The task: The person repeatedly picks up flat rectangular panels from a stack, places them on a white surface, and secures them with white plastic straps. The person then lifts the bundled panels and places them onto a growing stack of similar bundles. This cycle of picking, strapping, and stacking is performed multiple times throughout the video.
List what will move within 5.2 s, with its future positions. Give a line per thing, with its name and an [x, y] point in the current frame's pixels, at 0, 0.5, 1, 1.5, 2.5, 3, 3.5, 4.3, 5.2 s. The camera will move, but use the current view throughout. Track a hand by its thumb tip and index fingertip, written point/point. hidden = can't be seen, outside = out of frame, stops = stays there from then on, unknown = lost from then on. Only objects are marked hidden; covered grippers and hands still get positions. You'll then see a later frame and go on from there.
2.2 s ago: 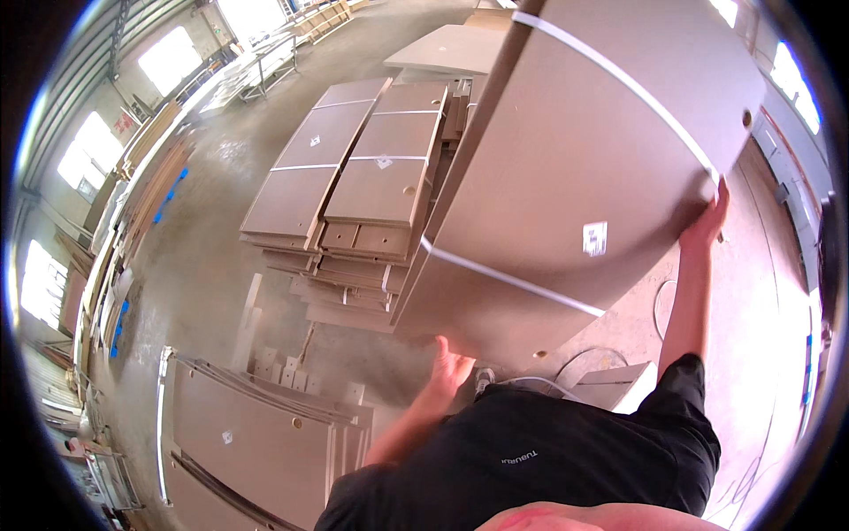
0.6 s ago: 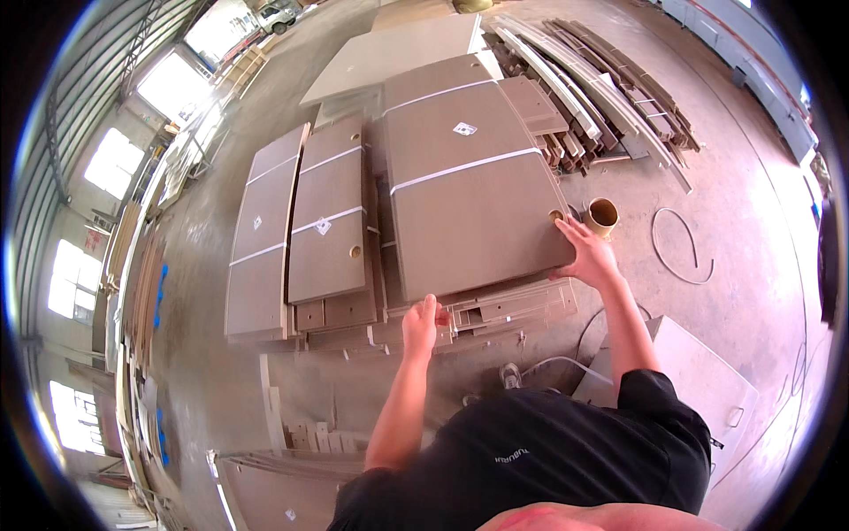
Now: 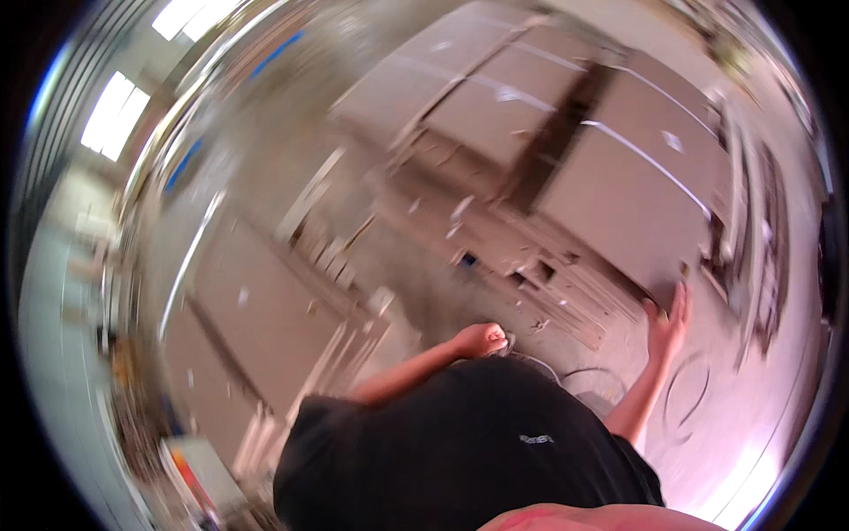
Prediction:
brown rectangular panel: [259, 312] [259, 312] [259, 312] [263, 324] [284, 397] [364, 466] outside [543, 529] [543, 529]
brown rectangular panel: hidden hidden hidden hidden [270, 286] [270, 286] [270, 286] [270, 286] [291, 301]
left hand: [505, 343]/[499, 338] [413, 407]/[412, 404] [315, 431]/[315, 426] [285, 406]/[296, 413] [310, 433]/[334, 433] [323, 474]/[340, 472] [415, 510]/[408, 507] [381, 475]/[383, 474] [301, 405]/[309, 413]
right hand: [653, 300]/[681, 283] [414, 304]/[418, 299] [338, 332]/[336, 311] [344, 357]/[337, 334] [286, 500]/[288, 496] outside outside outside [419, 503]/[424, 499]

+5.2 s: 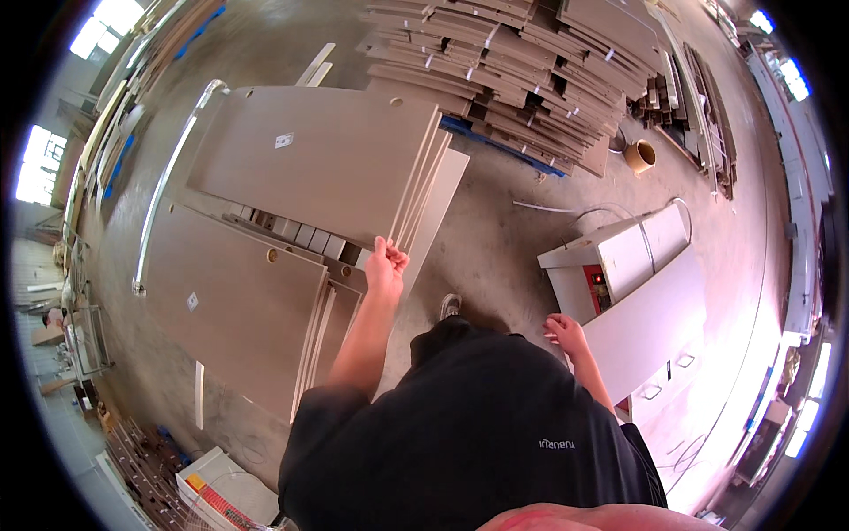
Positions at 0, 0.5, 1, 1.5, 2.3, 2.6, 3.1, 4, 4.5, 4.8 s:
brown rectangular panel: [318, 157] [373, 182] [499, 236] [603, 312] [643, 333] [638, 330] [640, 339] [638, 359] stops
white plastic strap: [647, 246] [647, 246] [647, 246] [647, 246] [647, 246] [647, 246] [647, 246] [648, 256] [637, 233] [691, 208]
left hand: [378, 237]/[391, 244] [470, 287]/[476, 293] [438, 278]/[446, 274] [582, 283]/[580, 280] [619, 295]/[623, 283] [630, 281]/[634, 265] [633, 290]/[635, 282] [636, 250]/[636, 247] [633, 193]/[632, 194] [689, 182]/[689, 182]
right hand: [550, 320]/[548, 318] [503, 232]/[500, 242] [604, 342]/[586, 350] [552, 431]/[536, 424] [553, 365]/[540, 373] [553, 365]/[536, 364] [562, 397]/[546, 385] [538, 425]/[527, 429] [612, 388]/[612, 394] [677, 323]/[681, 325]

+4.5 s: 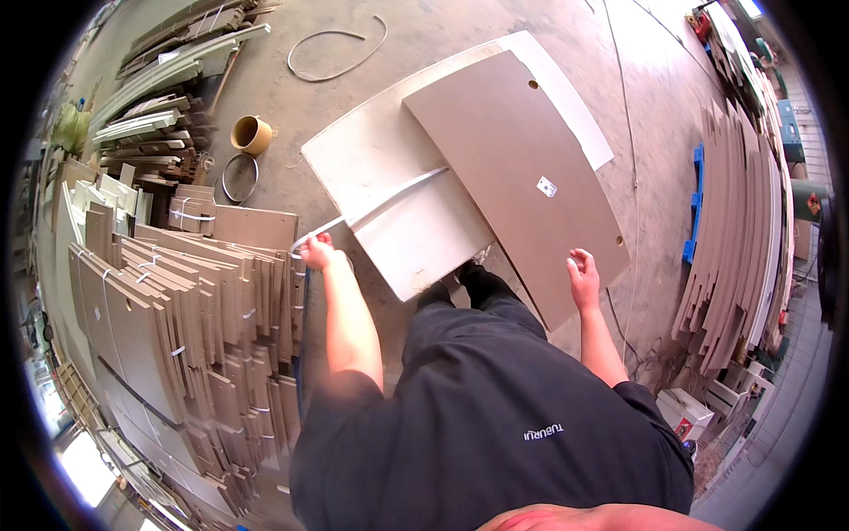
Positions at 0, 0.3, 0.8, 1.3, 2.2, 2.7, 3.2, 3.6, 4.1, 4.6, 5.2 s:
brown rectangular panel: [531, 190] [531, 190] [531, 190] [531, 190] [531, 190] [531, 190] [531, 190] [531, 190] [521, 188] stops
white plastic strap: [358, 215] [298, 183] [349, 204] [341, 225] [493, 143] [482, 143] [494, 152] [510, 147] [492, 129] [480, 129] [487, 130]
left hand: [308, 233]/[309, 234] [262, 206]/[261, 202] [326, 196]/[337, 208] [260, 247]/[256, 242] [331, 204]/[318, 190] [392, 207]/[380, 190] [407, 203]/[394, 184] [463, 257]/[464, 241] [434, 260]/[435, 247] [398, 281]/[394, 274] [404, 260]/[401, 252]
right hand: [571, 261]/[576, 251] [497, 202]/[498, 186] [527, 257]/[527, 248] [497, 219]/[493, 206] [585, 120]/[583, 118] [554, 104]/[555, 102] [561, 114]/[566, 111] [576, 199]/[581, 194] [584, 290]/[593, 300] [563, 282]/[561, 298] [563, 289]/[561, 302]

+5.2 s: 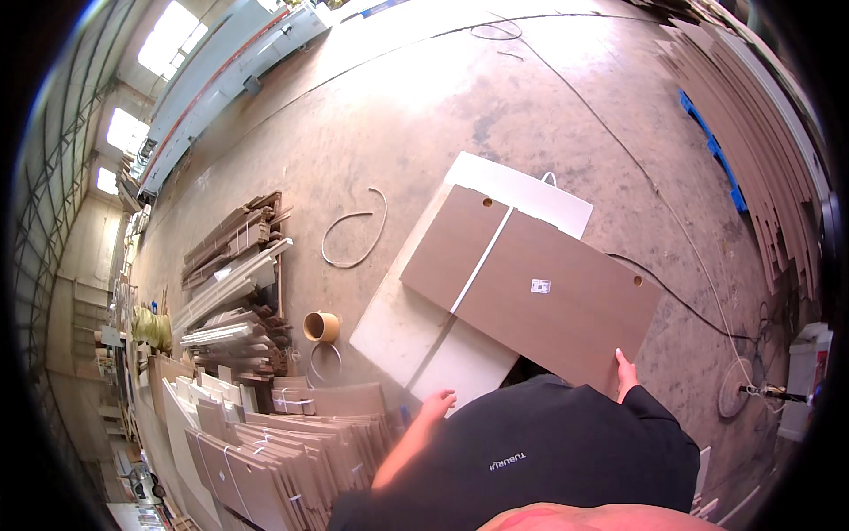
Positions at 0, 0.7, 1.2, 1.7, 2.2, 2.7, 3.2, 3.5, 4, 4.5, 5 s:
brown rectangular panel: [533, 287] [520, 285] [459, 256] [452, 252] stops
white plastic strap: [483, 259] [465, 254] [407, 223] [400, 219] stops
white plastic strap: hidden hidden [416, 371] [406, 391] [394, 386] [452, 320] [485, 268] [475, 241] [473, 253] [483, 256] [484, 259]
left hand: [455, 397]/[453, 391] [450, 421]/[450, 416] [456, 418]/[456, 413] [414, 392]/[422, 394] [367, 405]/[359, 403] [439, 338]/[440, 327] [387, 371]/[376, 364] [387, 344]/[377, 339] [394, 349]/[381, 346] [429, 343]/[409, 339] [527, 337]/[517, 332]
right hand: [618, 351]/[627, 359] [601, 358]/[607, 365] [541, 314]/[545, 320] [568, 355]/[572, 349] [576, 341]/[578, 329] [474, 303]/[464, 304] [544, 206]/[542, 204] [530, 168]/[528, 166] [519, 195]/[519, 193] [534, 212]/[536, 210] [569, 243]/[576, 247]

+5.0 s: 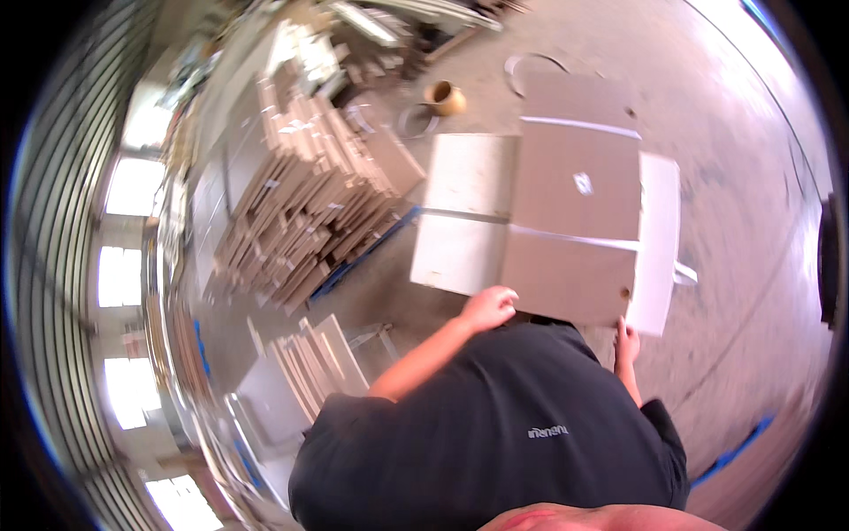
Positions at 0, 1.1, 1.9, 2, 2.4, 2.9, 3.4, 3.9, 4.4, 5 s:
brown rectangular panel: [577, 192] [579, 196] [579, 204] [577, 207] [546, 213] [535, 211] [507, 261] [488, 291] [382, 258] [300, 249]
white plastic strap: [581, 125] [579, 122] [576, 129] [575, 131] [572, 150] [571, 163] [547, 210] [532, 241] [444, 221] [330, 207]
white plastic strap: [573, 238] [561, 242] [559, 245] [557, 245] [514, 243] [499, 242] [463, 304] [440, 331] [326, 300] [248, 278]
left hand: [511, 309]/[514, 297] [474, 408]/[475, 407] [498, 407]/[500, 410] [492, 399]/[495, 403] [510, 319]/[526, 327] [472, 315]/[483, 316] [443, 371]/[457, 373] [421, 400]/[432, 408] [319, 370]/[324, 354] [270, 318]/[278, 296]
right hand: [622, 318]/[620, 327] [631, 282]/[636, 290] [630, 283]/[639, 298] [625, 286]/[634, 301] [561, 318]/[562, 329] [557, 302]/[559, 299] [599, 178]/[609, 160] [578, 172]/[602, 178] [561, 179]/[562, 180] [412, 154]/[414, 148]

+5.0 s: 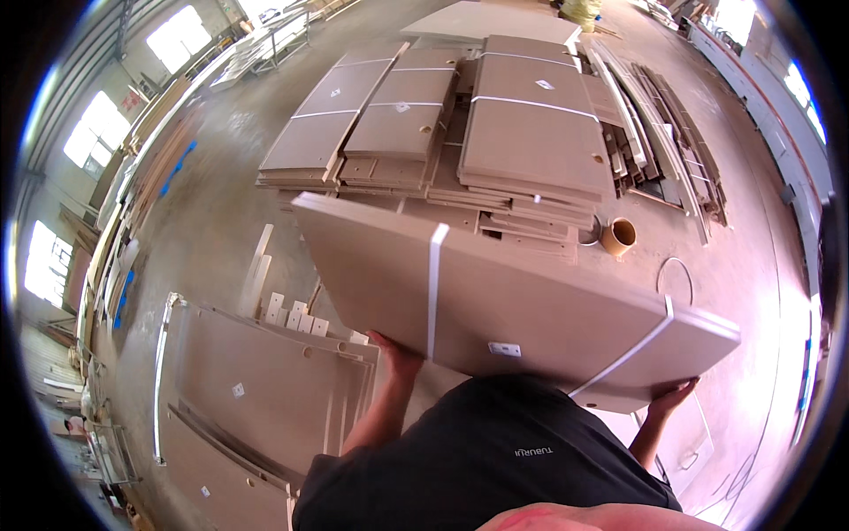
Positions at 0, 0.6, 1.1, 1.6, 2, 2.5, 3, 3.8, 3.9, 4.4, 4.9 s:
brown rectangular panel: [504, 305] [390, 140] [383, 89] [380, 77] [389, 71] [394, 64] stops
brown rectangular panel: [259, 392] [259, 392] [259, 392] [259, 392] [259, 392] [259, 392] [259, 392] [259, 392] [259, 392] [263, 386] [266, 410]
white plastic strap: [630, 350] [449, 129] [408, 79] [407, 64] [419, 60] stops
white plastic strap: [434, 292] [327, 118] [335, 75] [333, 74] [344, 67] stops
left hand: [369, 329]/[397, 306] [294, 169]/[309, 161] [325, 101]/[331, 111] [327, 97]/[325, 105] [340, 92]/[339, 94] [350, 92]/[344, 92] [379, 115]/[385, 110] [406, 407]/[404, 402] [397, 429]/[396, 423] [322, 461]/[326, 463] [330, 481]/[342, 483]
right hand: [695, 377]/[686, 359] [542, 146]/[545, 154] [469, 73]/[473, 88] [448, 99]/[454, 81] [465, 92]/[468, 75] [467, 89]/[474, 82] [450, 194]/[449, 192] [402, 354]/[399, 347] [387, 366]/[382, 358] [336, 359]/[327, 331] [380, 400]/[357, 357]

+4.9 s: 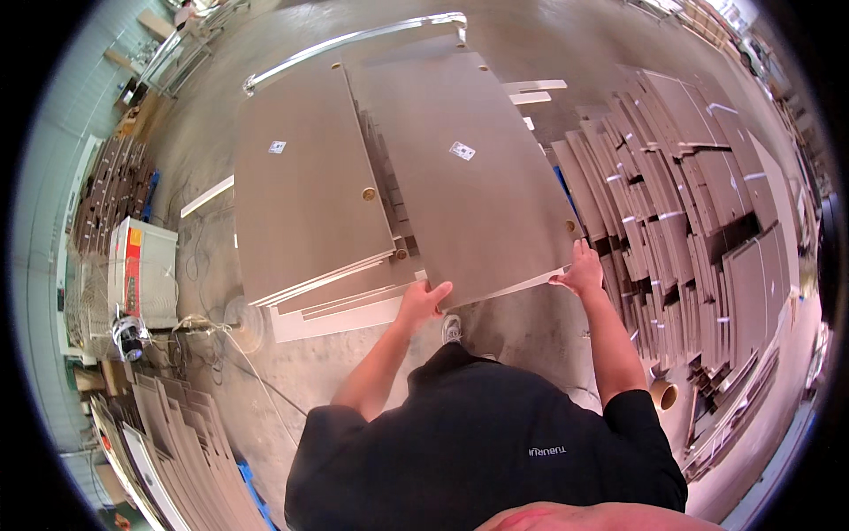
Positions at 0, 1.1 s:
brown rectangular panel: [464, 173] [502, 269]
left hand: [449, 284]/[443, 295] [415, 314]/[408, 315]
right hand: [551, 283]/[579, 242] [495, 404]/[484, 406]

